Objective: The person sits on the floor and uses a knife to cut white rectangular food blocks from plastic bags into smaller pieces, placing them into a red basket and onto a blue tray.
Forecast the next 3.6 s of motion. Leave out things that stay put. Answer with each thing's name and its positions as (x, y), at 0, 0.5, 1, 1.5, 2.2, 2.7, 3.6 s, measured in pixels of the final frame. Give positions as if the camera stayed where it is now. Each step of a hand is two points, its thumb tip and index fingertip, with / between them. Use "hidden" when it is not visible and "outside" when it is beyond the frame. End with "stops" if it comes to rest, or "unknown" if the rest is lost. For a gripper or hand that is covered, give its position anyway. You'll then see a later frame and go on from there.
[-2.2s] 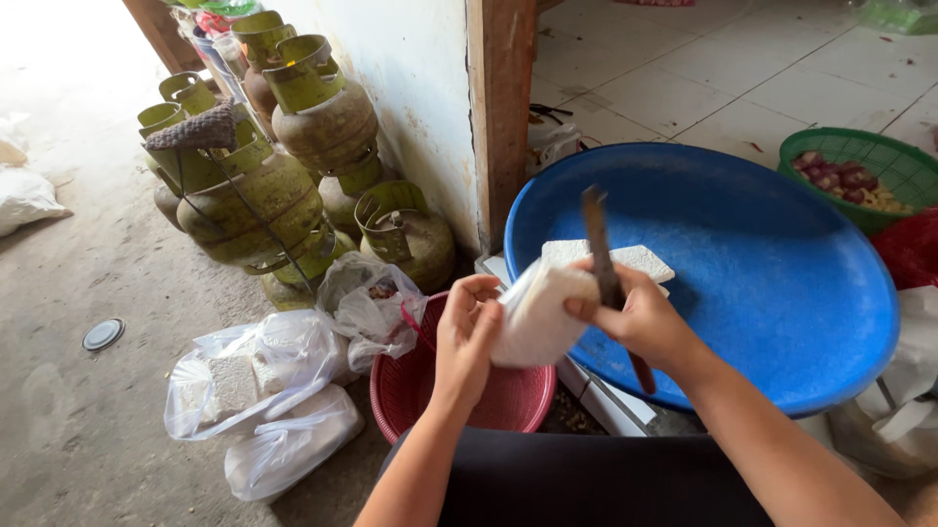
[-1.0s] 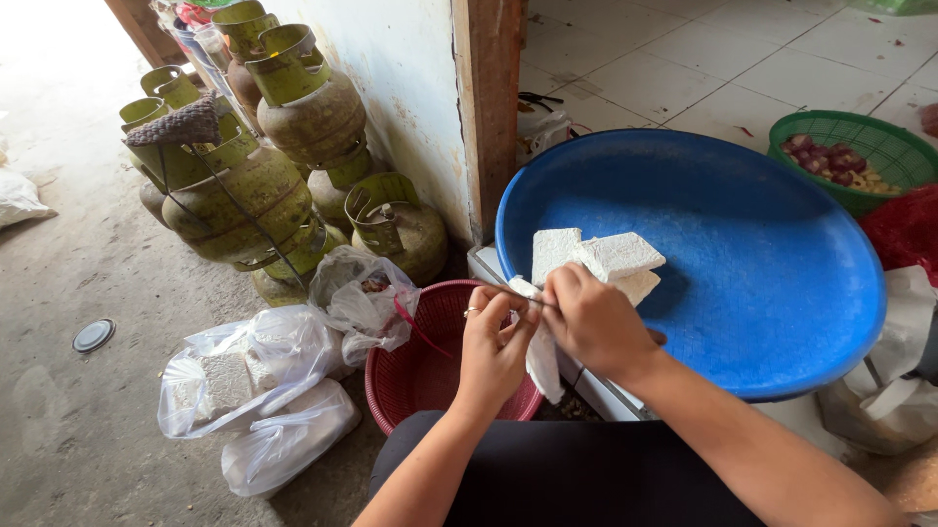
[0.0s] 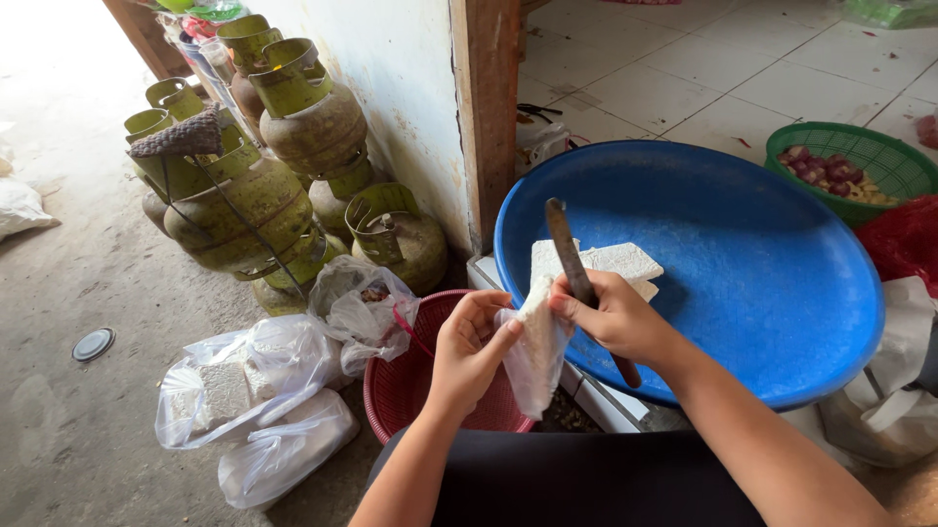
knife with brown wooden handle: (582, 285) (590, 289) (586, 296) (582, 304) (563, 301) (556, 306) (701, 246)
white rectangular tempeh block: (536, 337) (527, 356) (552, 341) (551, 344) (523, 327) (522, 330) (615, 232)
clear plastic wrapper: (532, 363) (525, 385) (563, 375) (563, 376) (517, 379) (503, 361) (416, 274)
left hand: (515, 327)/(511, 311) (505, 324)/(520, 307) (533, 332)/(522, 330) (514, 335)/(504, 337) (501, 321)/(509, 314) (474, 302)/(476, 304) (367, 282)/(369, 283)
right hand: (552, 303)/(553, 313) (561, 316)/(569, 323) (554, 311)/(566, 318) (571, 304)/(583, 297) (532, 339)/(543, 299) (533, 342)/(531, 306) (653, 229)/(671, 221)

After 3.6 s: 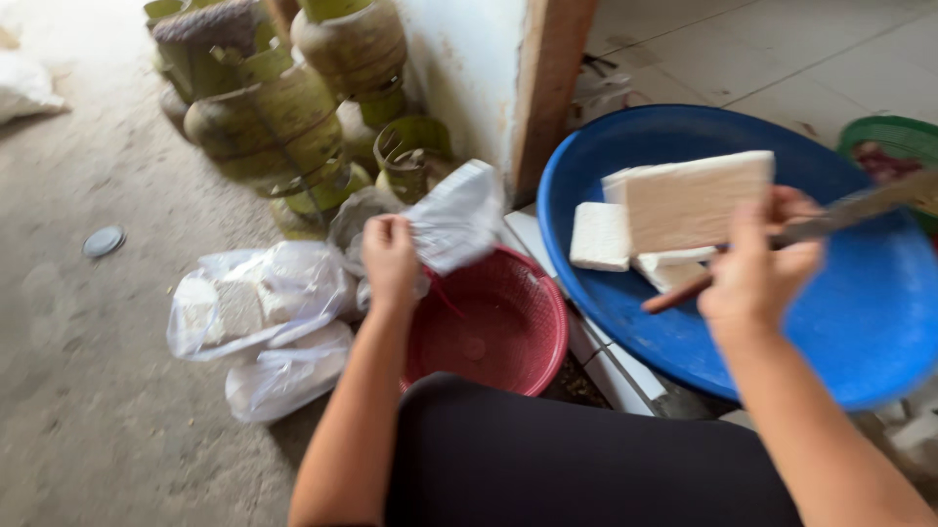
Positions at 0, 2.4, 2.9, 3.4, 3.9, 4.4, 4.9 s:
knife with brown wooden handle: (791, 234) hidden hidden hidden (859, 236) outside outside
white rectangular tempeh block: (692, 203) hidden hidden (673, 231) stops
clear plastic wrapper: (456, 217) (399, 246) (399, 246) hidden hidden hidden hidden
plastic-wrapped white tempeh block: (239, 309) (237, 308) (229, 303) (298, 275) (678, 163) (776, 266) (819, 285)
plastic-wrapped white tempeh block: hidden hidden (247, 306) (316, 291) (712, 216) (773, 296) (756, 313)
left hand: (404, 217)/(405, 219) (277, 316)/(216, 328) (249, 331)/(218, 323) (285, 295)/(272, 283) (613, 175)/(621, 154) (749, 280)/(741, 257) (752, 241)/(743, 237)

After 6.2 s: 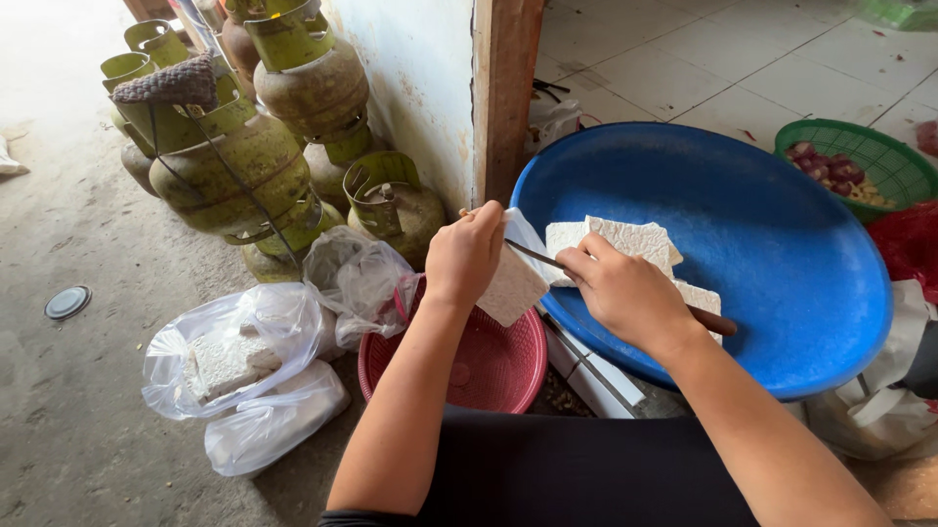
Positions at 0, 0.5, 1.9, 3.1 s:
knife with brown wooden handle: (589, 275) (593, 300) (604, 281) (576, 267)
plastic-wrapped white tempeh block: (509, 275) (495, 276) (496, 292) (535, 271)
left hand: (503, 218)/(490, 226) (500, 222)/(488, 231) (495, 226)/(480, 237) (516, 250)/(506, 212)
right hand: (573, 274)/(563, 264) (577, 296)/(559, 285) (577, 285)/(582, 277) (543, 273)/(546, 272)

